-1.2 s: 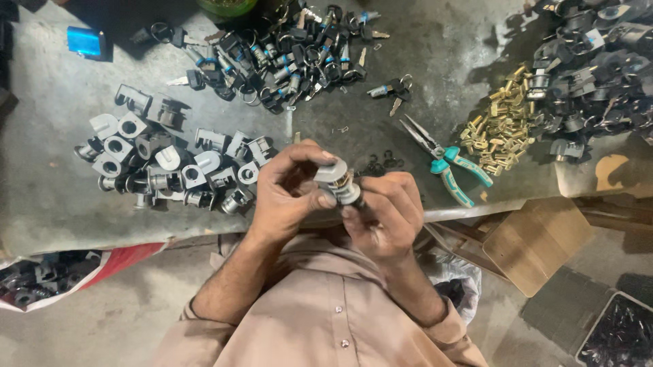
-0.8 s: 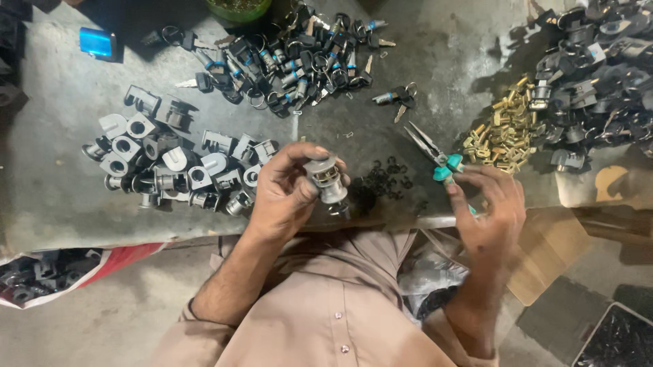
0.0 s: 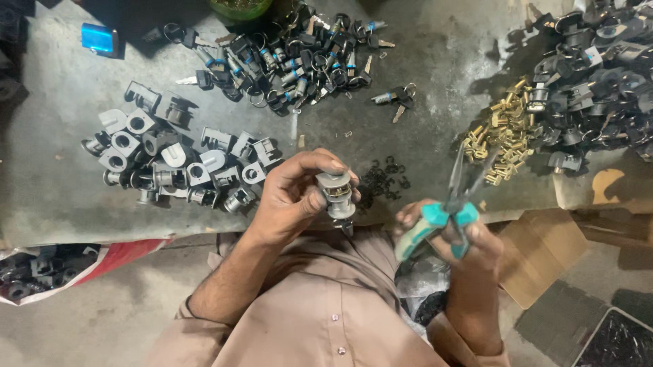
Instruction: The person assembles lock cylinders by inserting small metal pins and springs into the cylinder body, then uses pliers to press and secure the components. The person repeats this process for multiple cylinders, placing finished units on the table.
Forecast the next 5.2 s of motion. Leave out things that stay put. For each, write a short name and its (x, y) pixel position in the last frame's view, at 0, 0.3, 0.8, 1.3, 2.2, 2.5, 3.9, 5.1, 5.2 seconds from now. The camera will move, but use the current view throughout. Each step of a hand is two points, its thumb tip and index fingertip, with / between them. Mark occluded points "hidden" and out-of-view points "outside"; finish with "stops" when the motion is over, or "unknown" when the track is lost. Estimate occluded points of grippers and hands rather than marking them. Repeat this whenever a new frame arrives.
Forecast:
silver lock cylinder assembly with black key: (338, 198) (318, 208) (318, 221) (318, 227) (317, 221) (313, 221) (365, 196) (374, 207) (371, 208)
teal-handled needle-nose pliers: (450, 215) (424, 217) (462, 228) (467, 244) (431, 248) (424, 234) (460, 170) stops
left hand: (317, 199)/(339, 170) (296, 209)/(323, 180) (294, 223)/(324, 192) (294, 232)/(322, 197) (298, 228)/(319, 192) (296, 227)/(315, 192) (352, 201)/(362, 173) (359, 209)/(372, 180) (355, 216)/(366, 180)
right hand: (471, 231)/(445, 236) (417, 246)/(415, 221) (474, 259)/(489, 241) (486, 276)/(505, 256) (468, 260)/(467, 199) (484, 231)/(459, 192) (373, 227)/(386, 196) (402, 221)/(387, 251) (396, 223)/(379, 250)

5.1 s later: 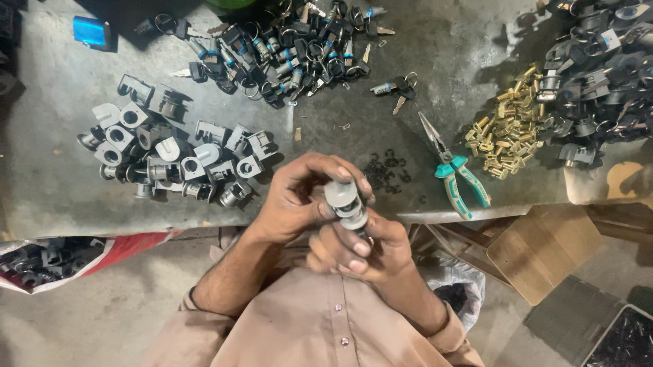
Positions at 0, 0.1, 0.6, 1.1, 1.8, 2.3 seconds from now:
silver lock cylinder assembly with black key: (347, 207) (345, 208) (339, 199) (338, 193) (334, 186) (315, 179)
left hand: (329, 209)/(344, 178) (325, 216)/(338, 178) (321, 213)/(329, 170) (320, 213)/(328, 153) (318, 205)/(320, 146) (292, 183)/(305, 148)
right hand: (376, 222)/(360, 252) (371, 223)/(354, 250) (350, 219)/(339, 213) (350, 214)/(347, 198) (333, 209)/(353, 196) (444, 199)/(461, 186)

